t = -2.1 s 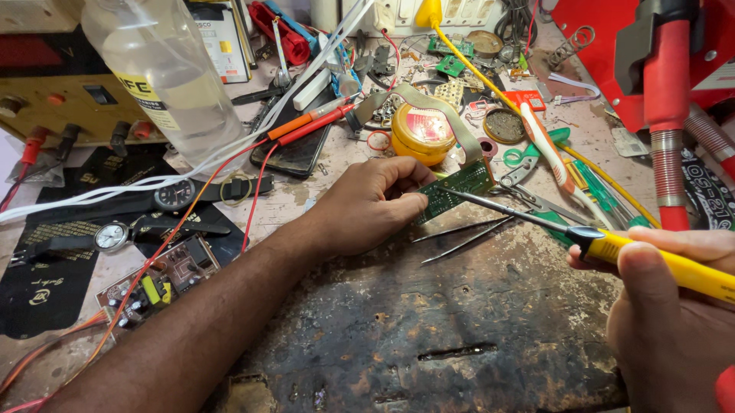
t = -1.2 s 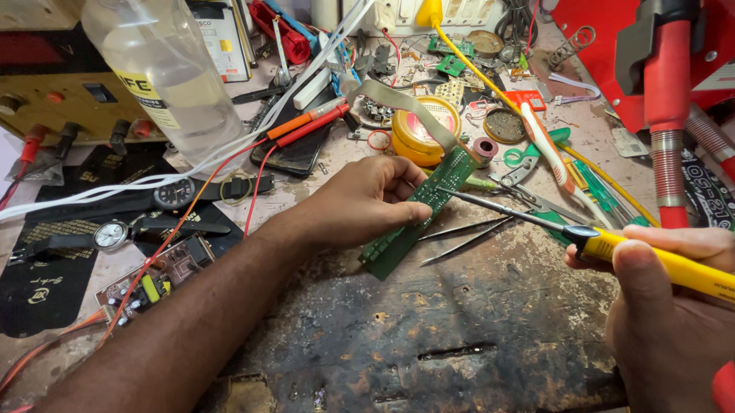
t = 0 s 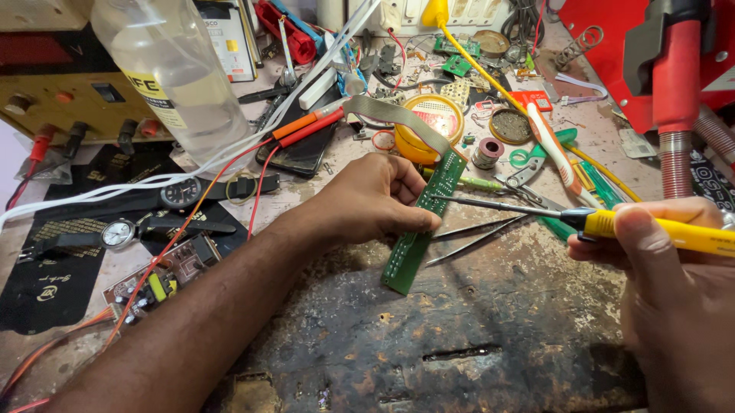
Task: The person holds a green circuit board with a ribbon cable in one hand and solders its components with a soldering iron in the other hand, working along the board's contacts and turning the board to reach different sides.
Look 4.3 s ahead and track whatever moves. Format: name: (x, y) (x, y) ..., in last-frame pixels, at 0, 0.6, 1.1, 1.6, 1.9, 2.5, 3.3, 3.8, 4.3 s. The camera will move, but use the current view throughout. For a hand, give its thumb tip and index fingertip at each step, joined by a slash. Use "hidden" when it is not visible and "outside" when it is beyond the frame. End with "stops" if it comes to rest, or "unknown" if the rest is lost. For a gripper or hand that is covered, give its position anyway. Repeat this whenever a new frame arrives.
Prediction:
green circuit board with ribbon cable: (430, 209) (430, 205) (423, 222) (423, 219) (429, 211) (434, 209) (435, 191) (438, 193) (437, 199)
yellow-handled soldering iron: (599, 224) (598, 213) (598, 221) (597, 228) (598, 229) (606, 228) (621, 222) (615, 227) (613, 229)
left hand: (434, 224)/(422, 207) (436, 220)/(422, 204) (432, 216)/(431, 205) (433, 190)/(424, 201) (430, 225)/(424, 194) (434, 238)/(439, 184) (453, 214)/(445, 179) (450, 218)/(448, 186) (449, 225)/(446, 194)
right hand: (637, 210)/(631, 215) (633, 198)/(631, 202) (632, 210)/(628, 220) (631, 221)/(634, 228) (632, 221)/(632, 227) (645, 217)/(644, 230) (668, 217)/(643, 225) (664, 225)/(645, 236) (665, 220)/(646, 229)

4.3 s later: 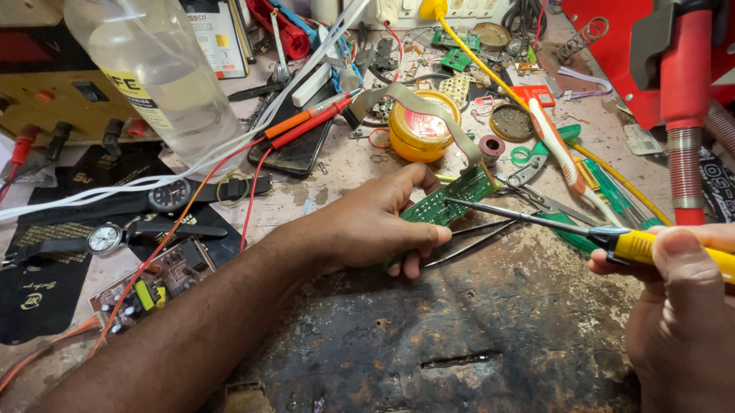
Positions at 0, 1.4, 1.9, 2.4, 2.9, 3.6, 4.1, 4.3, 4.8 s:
green circuit board with ribbon cable: (434, 210) (429, 217) (431, 218) (430, 222) (431, 224) (435, 229) stops
yellow-handled soldering iron: (627, 243) (616, 255) (618, 263) (615, 263) (614, 260) (614, 264) (622, 253) stops
left hand: (447, 239)/(443, 203) (443, 244)/(431, 206) (443, 246)/(434, 215) (440, 248)/(435, 221) (440, 253)/(437, 225) (441, 260)/(436, 232) stops
right hand: (687, 236)/(664, 243) (664, 248)/(627, 258) (662, 252)/(641, 254) (655, 252)/(637, 250) (653, 254)/(640, 257) (658, 251)/(632, 258) (671, 244)/(654, 249) (674, 246)/(655, 251) (676, 250)/(659, 253)

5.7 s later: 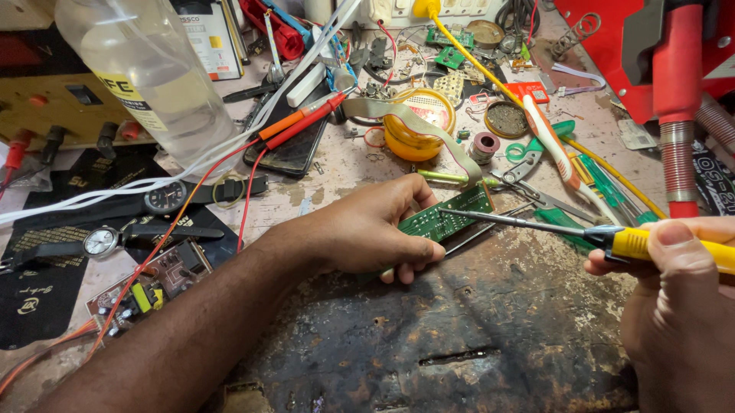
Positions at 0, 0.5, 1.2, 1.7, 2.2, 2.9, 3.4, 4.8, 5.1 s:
green circuit board with ribbon cable: (432, 223) (429, 221) (427, 228) (427, 229) (425, 246) (426, 203) (427, 187) (412, 180) (412, 181)
yellow-handled soldering iron: (625, 242) (613, 243) (631, 260) (626, 259) (646, 253) (673, 227) (645, 254) (584, 274) (583, 277)
left hand: (439, 255)/(434, 223) (439, 250)/(426, 226) (434, 257)/(431, 229) (431, 262)/(431, 231) (427, 281)/(431, 244) (418, 219)/(422, 190) (440, 206)/(419, 169) (438, 195)/(399, 169) (437, 196)/(398, 169)
right hand: (678, 236)/(660, 236) (664, 227)/(631, 239) (686, 243)/(653, 252) (677, 251)/(652, 258) (694, 248)/(668, 265) (670, 260)/(669, 240) (690, 275)/(648, 268) (610, 288)/(609, 292) (607, 298)/(608, 294)

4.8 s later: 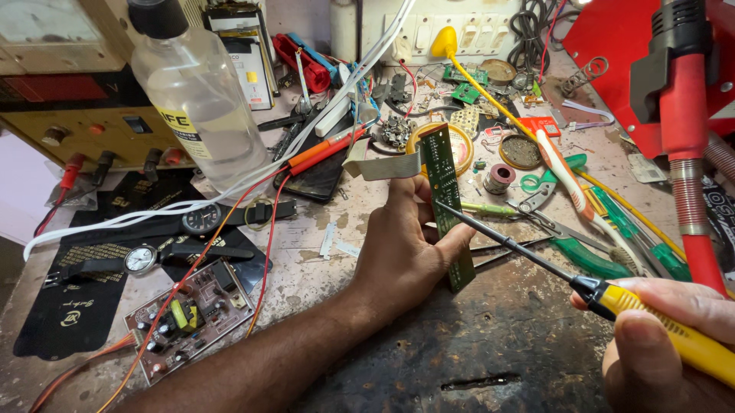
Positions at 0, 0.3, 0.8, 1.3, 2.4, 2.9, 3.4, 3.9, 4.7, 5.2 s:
yellow-handled soldering iron: (616, 301) (615, 304) (607, 301) (609, 301) (613, 314) (615, 318) (608, 315) (648, 310) (575, 393) outside
right hand: (643, 314)/(641, 319) (640, 324)/(640, 321) (628, 314)/(643, 317) (629, 316)/(647, 314) (619, 317)/(623, 302) (631, 321)/(629, 320) (629, 345)/(638, 331) (681, 339)/(666, 318) (721, 387)/(706, 359) outside/(724, 387)

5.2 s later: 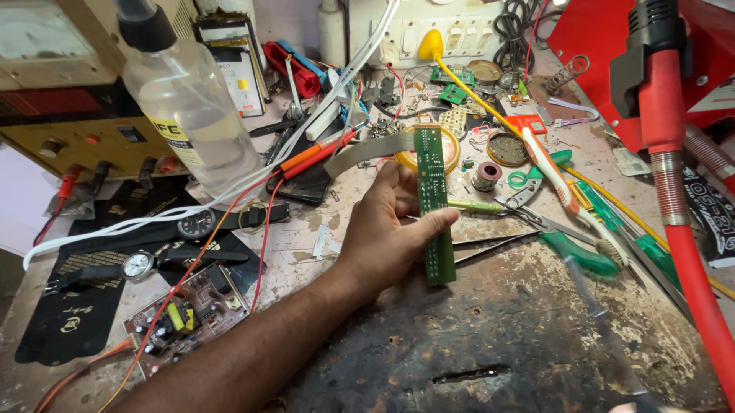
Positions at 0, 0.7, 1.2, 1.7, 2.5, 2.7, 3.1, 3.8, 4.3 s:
green circuit board with ribbon cable: (434, 204) (451, 189) (431, 195) (428, 179) (413, 173) (417, 174) (419, 176) (416, 177) (421, 187)
yellow-handled soldering iron: (634, 384) outside outside (630, 98) (640, 125) (650, 119) (659, 115) (608, 134) (671, 133)
left hand: (454, 213)/(427, 184) (437, 211)/(438, 175) (421, 214)/(422, 193) (411, 198)/(418, 172) (406, 188)/(410, 164) (408, 189)/(413, 163) (412, 192)/(415, 168) (409, 192)/(409, 167) (412, 206)/(413, 180)
right hand: (709, 387)/(699, 356) outside outside/(733, 237) (606, 87)/(609, 98) (613, 103)/(618, 117) (639, 104)/(639, 115) (633, 99)/(643, 113) (572, 122)/(589, 137) (681, 112)/(683, 134)

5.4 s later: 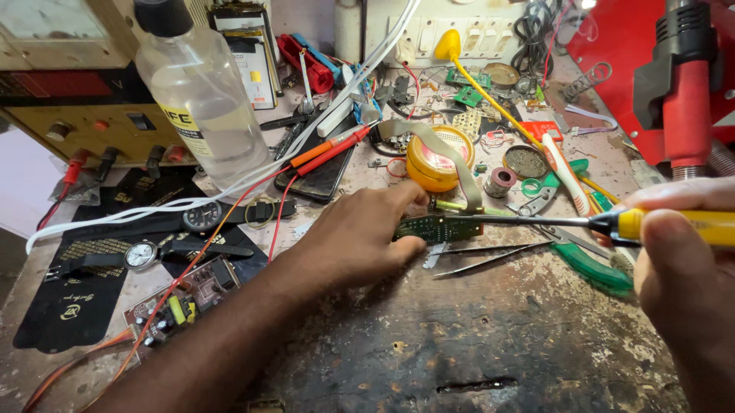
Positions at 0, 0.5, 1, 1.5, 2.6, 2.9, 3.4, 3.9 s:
yellow-handled soldering iron: (628, 225) (694, 229) (627, 226) (601, 228) (610, 232) (599, 236) (596, 236) (595, 243)
left hand: (422, 248)/(424, 210) (445, 264)/(445, 208) (436, 274)/(429, 224) (431, 274)/(426, 229) (432, 276)/(415, 224) (433, 277)/(416, 225) (434, 279)/(415, 226) (437, 273)/(417, 225)
right hand: (671, 222)/(654, 223) outside/(699, 219) (660, 214)/(647, 213) (626, 218)/(624, 222) (624, 232)/(631, 219) (615, 230)/(629, 227) (610, 229)/(622, 226) (609, 236)/(624, 232)

